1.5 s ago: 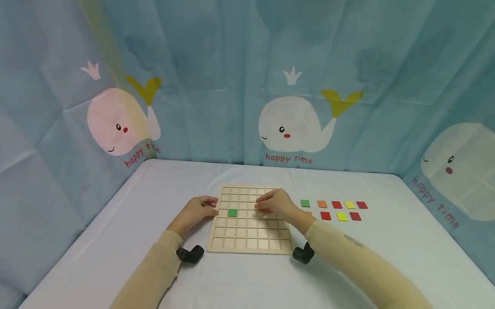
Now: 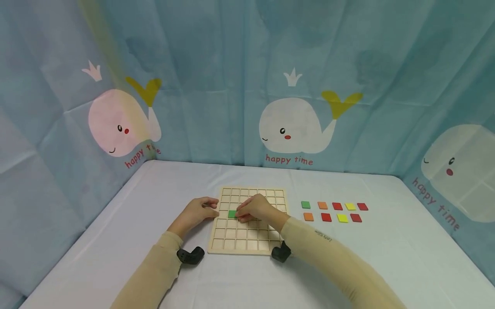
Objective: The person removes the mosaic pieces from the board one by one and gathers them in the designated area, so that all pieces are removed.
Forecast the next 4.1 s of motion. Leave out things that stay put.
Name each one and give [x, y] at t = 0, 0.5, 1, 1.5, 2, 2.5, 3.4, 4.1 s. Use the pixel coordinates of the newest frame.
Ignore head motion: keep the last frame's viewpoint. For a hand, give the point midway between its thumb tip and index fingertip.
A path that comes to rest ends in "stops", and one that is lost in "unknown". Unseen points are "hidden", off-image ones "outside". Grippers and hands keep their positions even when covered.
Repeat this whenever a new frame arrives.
green square mosaic tile: [232, 214] [232, 214] [231, 213] [249, 209] [287, 207] [314, 205] [362, 212] [370, 217]
right hand: [230, 214] [229, 214] [228, 212] [246, 207] [285, 203] [312, 202] [363, 210] [374, 215]

